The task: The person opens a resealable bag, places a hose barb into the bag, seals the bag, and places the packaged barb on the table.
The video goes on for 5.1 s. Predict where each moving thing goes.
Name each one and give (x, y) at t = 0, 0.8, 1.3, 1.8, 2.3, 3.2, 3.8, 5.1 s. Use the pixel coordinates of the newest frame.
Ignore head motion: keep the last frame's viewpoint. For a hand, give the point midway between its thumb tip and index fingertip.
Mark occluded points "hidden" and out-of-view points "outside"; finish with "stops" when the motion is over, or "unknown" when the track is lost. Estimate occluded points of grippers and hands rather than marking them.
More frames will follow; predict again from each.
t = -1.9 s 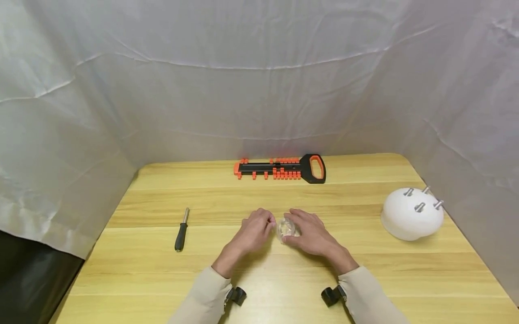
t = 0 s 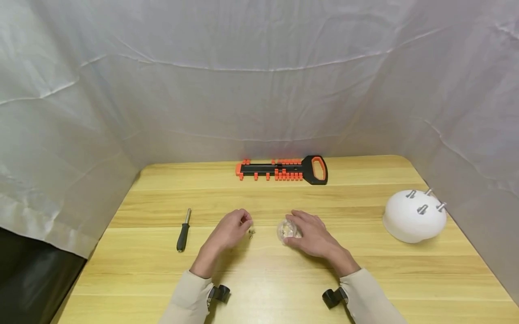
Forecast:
left hand: (253, 222) (251, 233) (252, 233) (250, 231) (259, 222) (284, 226) (288, 226) (244, 236)

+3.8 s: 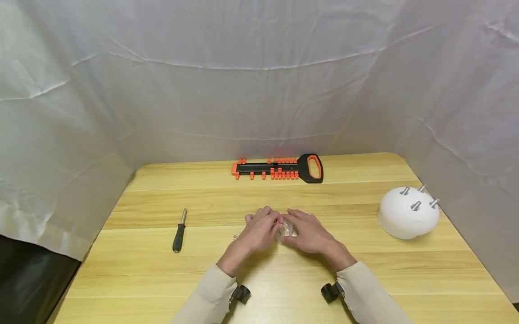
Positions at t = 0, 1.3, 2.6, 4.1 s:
left hand: (284, 225) (241, 236) (239, 235) (283, 226)

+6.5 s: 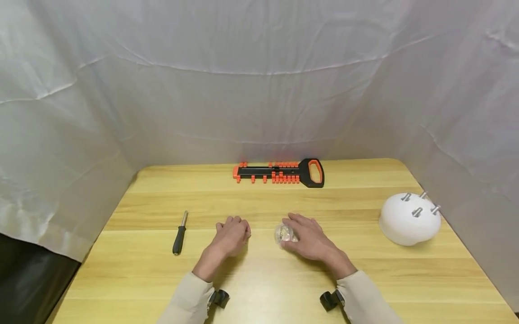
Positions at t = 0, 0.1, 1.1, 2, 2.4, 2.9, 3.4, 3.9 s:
left hand: (249, 235) (250, 233) (282, 230) (251, 217) (239, 229) (233, 241) (233, 243) (240, 235)

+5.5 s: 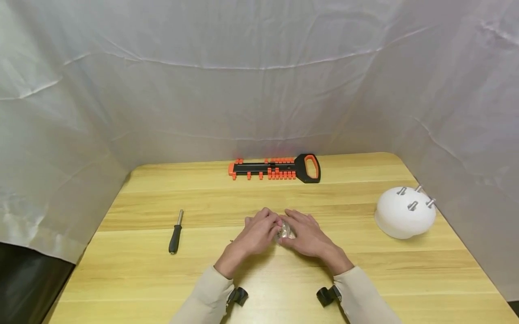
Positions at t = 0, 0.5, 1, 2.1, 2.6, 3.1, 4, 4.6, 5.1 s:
left hand: (282, 227) (263, 221) (243, 229) (235, 241) (244, 234) (265, 232) (282, 227) (258, 225) (249, 230)

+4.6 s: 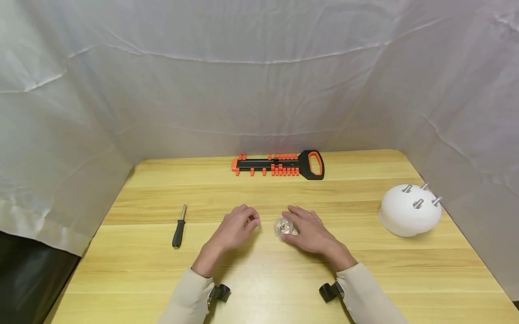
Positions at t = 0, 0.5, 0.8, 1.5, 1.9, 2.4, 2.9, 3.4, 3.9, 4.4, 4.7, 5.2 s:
left hand: (261, 222) (252, 226) (248, 231) (247, 234) (252, 228) (271, 222) (284, 223) (282, 222) (277, 225) (279, 232) (281, 237) (280, 237)

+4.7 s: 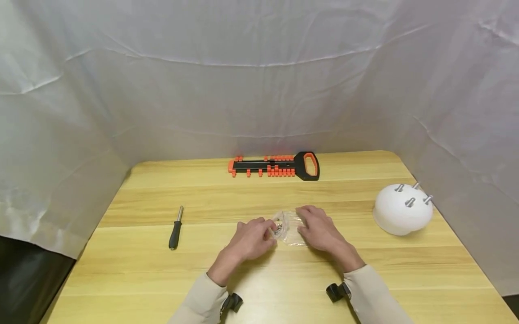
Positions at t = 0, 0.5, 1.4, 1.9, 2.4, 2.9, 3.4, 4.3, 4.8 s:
clear resealable plastic bag: (287, 228) (290, 228) (284, 231) (278, 231) (275, 229) (274, 223) (276, 218) (275, 211) (273, 209)
left hand: (278, 236) (277, 237) (268, 223) (264, 216) (264, 206) (263, 195) (263, 193) (261, 204) (267, 223)
right hand: (299, 217) (303, 219) (298, 229) (293, 235) (292, 244) (294, 244) (292, 234) (291, 202) (290, 198)

